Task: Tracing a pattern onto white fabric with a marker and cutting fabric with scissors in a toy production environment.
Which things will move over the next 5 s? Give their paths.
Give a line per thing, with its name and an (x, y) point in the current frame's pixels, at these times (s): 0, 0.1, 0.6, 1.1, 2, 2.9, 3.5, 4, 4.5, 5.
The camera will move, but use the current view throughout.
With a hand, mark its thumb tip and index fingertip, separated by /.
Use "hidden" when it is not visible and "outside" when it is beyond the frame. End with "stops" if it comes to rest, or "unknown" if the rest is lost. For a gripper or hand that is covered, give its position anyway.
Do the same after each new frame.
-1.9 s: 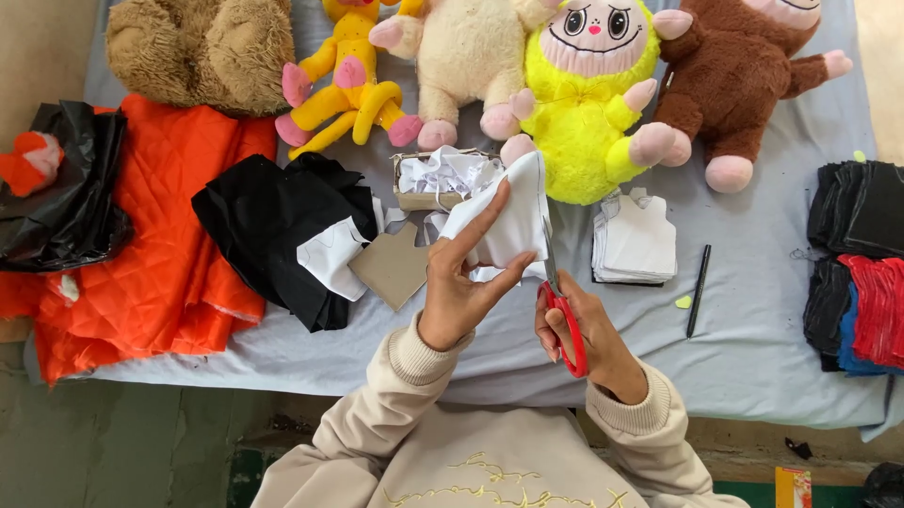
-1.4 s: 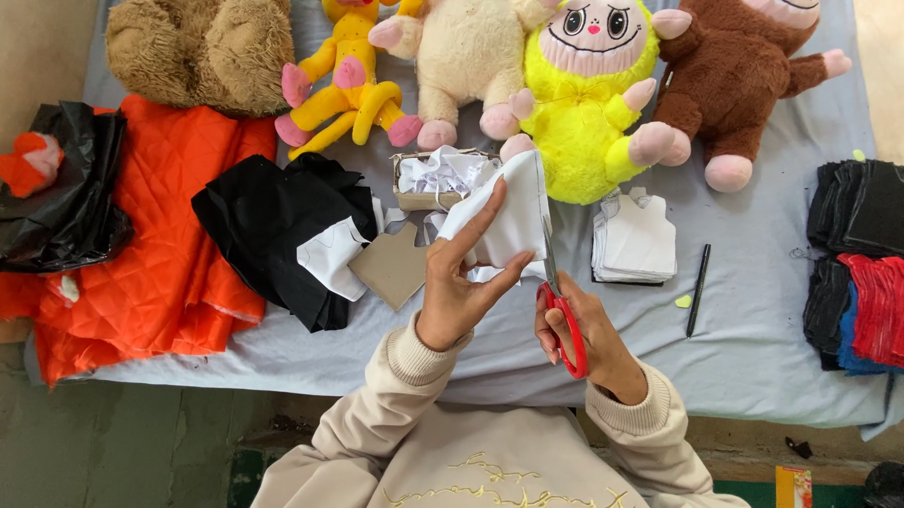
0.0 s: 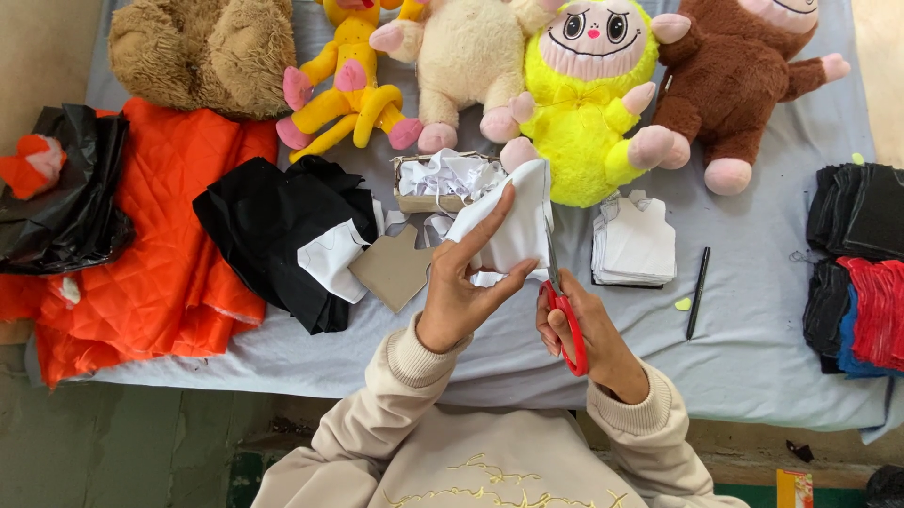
left hand: (534, 265)/(509, 191) (536, 263)/(507, 191) (534, 262)/(507, 191) (532, 263)/(505, 190) (538, 264)/(512, 191) (539, 267)/(517, 196) (541, 267)/(519, 195) (540, 270)/(518, 198) (540, 270)/(521, 197) (542, 278)/(527, 207)
right hand: (549, 316)/(537, 310) (547, 312)/(536, 311) (547, 309)/(537, 317) (546, 308)/(535, 317) (547, 305)/(534, 313) (546, 303)/(533, 309) (548, 302)/(531, 302) (549, 300)/(534, 306) (549, 299)/(533, 306) (555, 302)/(524, 278)

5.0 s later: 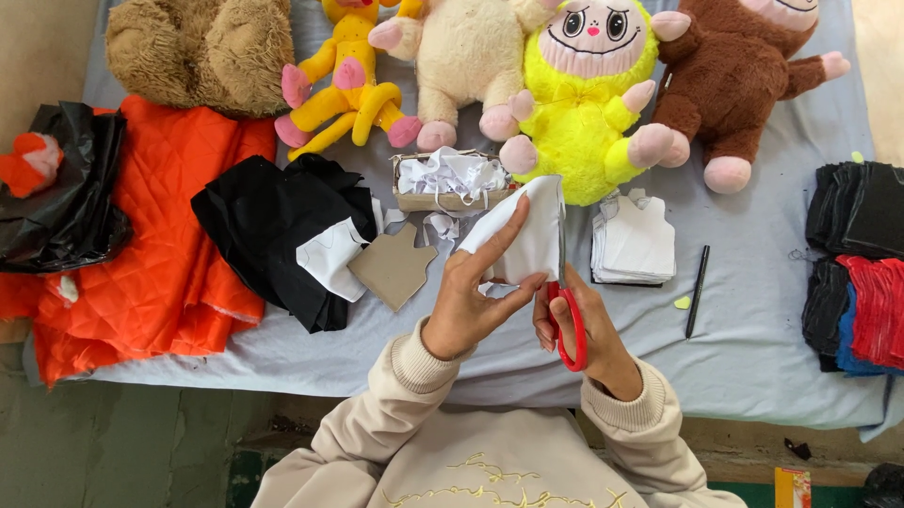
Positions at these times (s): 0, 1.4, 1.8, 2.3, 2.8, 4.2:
right hand: (554, 301)/(523, 276) (556, 296)/(528, 287) (552, 296)/(529, 297) (555, 297)/(526, 285) (558, 294)/(529, 277) (562, 291)/(533, 280)

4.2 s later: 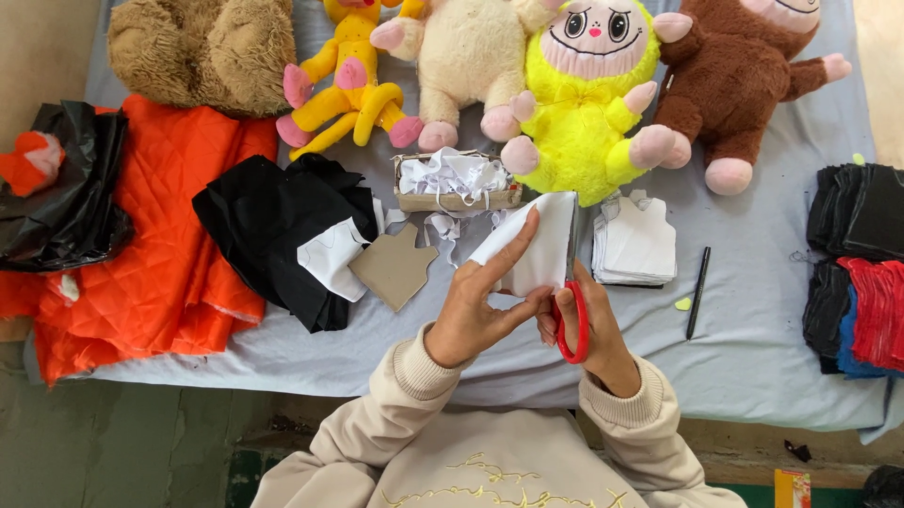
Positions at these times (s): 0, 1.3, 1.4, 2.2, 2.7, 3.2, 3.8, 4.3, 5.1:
red-handled scissors: (569, 284) (570, 284) (570, 282) (571, 282) (570, 285) (561, 295) (524, 303) (531, 310) (531, 310)
white vest-shaped fabric piece: (535, 246) (520, 251) (519, 251) (517, 250) (511, 247) (484, 245) (478, 255) (522, 315) (644, 239)
left hand: (547, 289)/(537, 221) (538, 282)/(525, 232) (539, 284)/(524, 232) (536, 284)/(523, 228) (534, 276)/(525, 219) (486, 267)/(503, 225) (478, 278)/(478, 215) (525, 335)/(539, 262) (460, 262)/(461, 238)
right hand: (563, 292)/(534, 281) (563, 307)/(532, 251) (565, 307)/(530, 256) (564, 302)/(529, 271) (560, 304)/(532, 288) (551, 313)/(540, 313) (518, 315)/(527, 295) (543, 312)/(558, 282) (651, 250)/(657, 216)

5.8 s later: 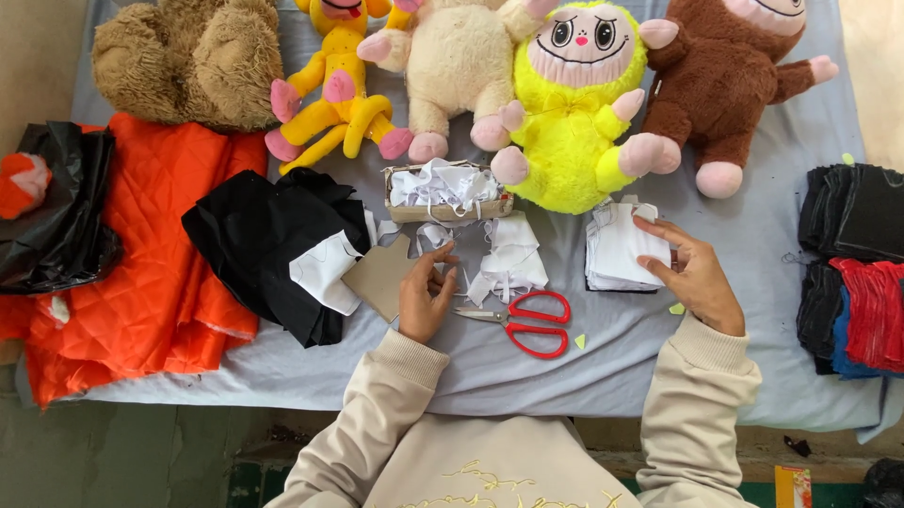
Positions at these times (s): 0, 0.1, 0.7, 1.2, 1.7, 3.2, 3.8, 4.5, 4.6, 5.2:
red-handled scissors: (521, 322) (521, 322) (521, 322) (521, 322) (521, 322) (528, 320) (562, 318) (571, 268) (562, 273) (574, 323)
white fabric sheet with ragged edge: (510, 260) (510, 260) (510, 260) (510, 260) (510, 260) (468, 281) (512, 252) (510, 261) (499, 281) (463, 302)
left hand: (452, 270)/(453, 250) (451, 271)/(453, 248) (452, 271)/(454, 249) (452, 271)/(455, 250) (453, 270)/(456, 251) (479, 243)/(477, 224) (475, 247)/(482, 217) (488, 279)/(485, 230) (474, 279)/(478, 233) (451, 299)/(466, 270)
right hand: (645, 260)/(641, 221) (645, 258)/(639, 220) (652, 245)/(676, 226) (594, 257)/(621, 263) (590, 270)/(606, 275) (538, 336)/(536, 306) (543, 349)/(541, 293) (532, 279)/(545, 260) (525, 285)/(543, 262) (571, 335)/(591, 319)

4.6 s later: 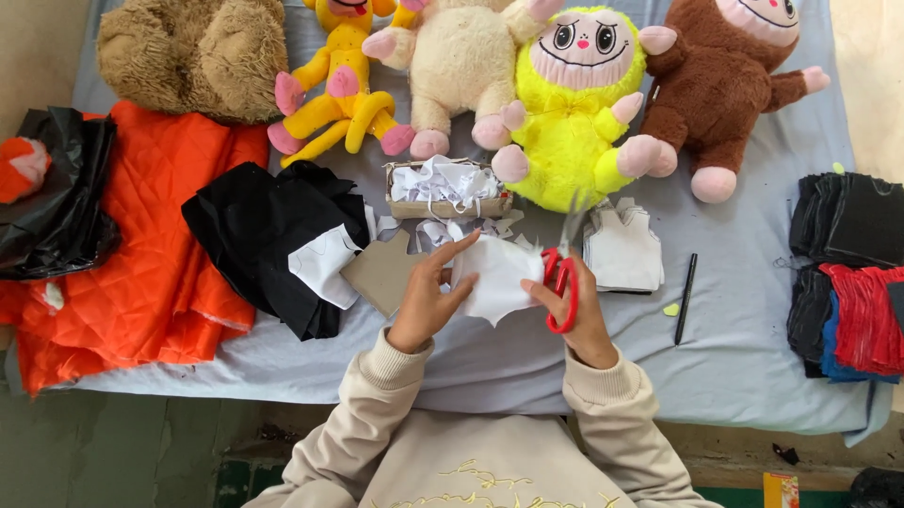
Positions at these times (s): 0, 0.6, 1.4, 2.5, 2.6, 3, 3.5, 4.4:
red-handled scissors: (562, 270) (571, 321) stops
white fabric sheet with ragged edge: (499, 278) (465, 297) (485, 325) (483, 284) (492, 283) (477, 277) stops
cardboard pattern template: (379, 272) (379, 272) (379, 272) (379, 272) (379, 272) (352, 271) (384, 276) (487, 274)
black marker pen: (685, 299) (685, 299) (685, 299) (686, 294) (684, 296) (722, 323) (526, 313) (544, 309)
left hand: (473, 276)/(479, 231) (451, 295)/(466, 267) (499, 335)/(522, 306) (505, 311)/(515, 281) (491, 280)/(497, 255) (428, 267)/(423, 228) (392, 270)/(386, 232) (481, 290)/(456, 236)
right hand: (524, 284)/(541, 262) (567, 336)/(587, 320) (497, 332)/(494, 318) (676, 312)/(696, 304) (677, 316)/(700, 302) (691, 293)/(708, 299) (504, 309)/(505, 282) (513, 293)/(516, 286)

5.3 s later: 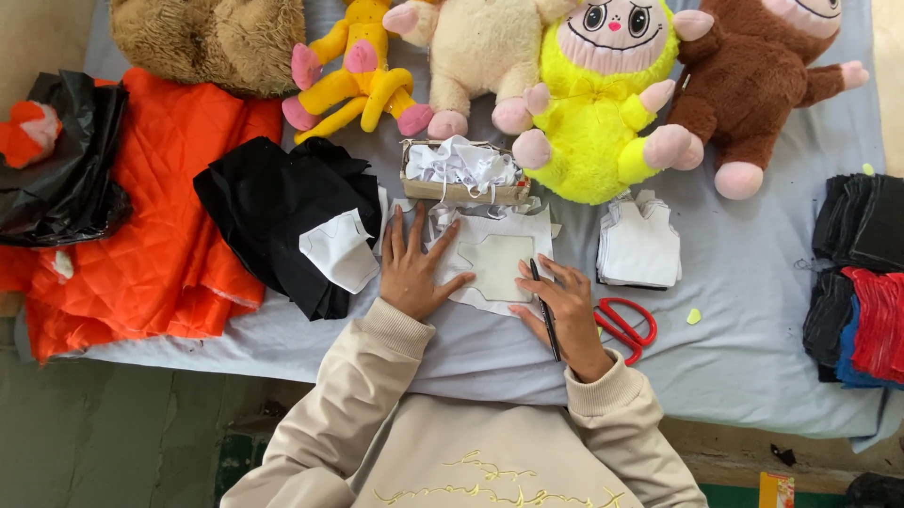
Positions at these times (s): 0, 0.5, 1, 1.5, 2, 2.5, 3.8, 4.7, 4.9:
black marker pen: (545, 309) (542, 306) (541, 304) (550, 295) (575, 247) (552, 216) (526, 216) stops
left hand: (476, 278)/(457, 223) (440, 250)/(451, 219) (488, 276)/(500, 265) (503, 284)/(508, 254) (502, 285)/(510, 255) (503, 288)/(510, 254) (509, 288)/(512, 253) stops
right hand: (510, 307)/(516, 283) (519, 296)/(514, 275) (518, 294)/(512, 277) (516, 296)/(535, 264) (545, 242)/(526, 235) (522, 218)/(513, 213) (502, 224)/(496, 219) stops

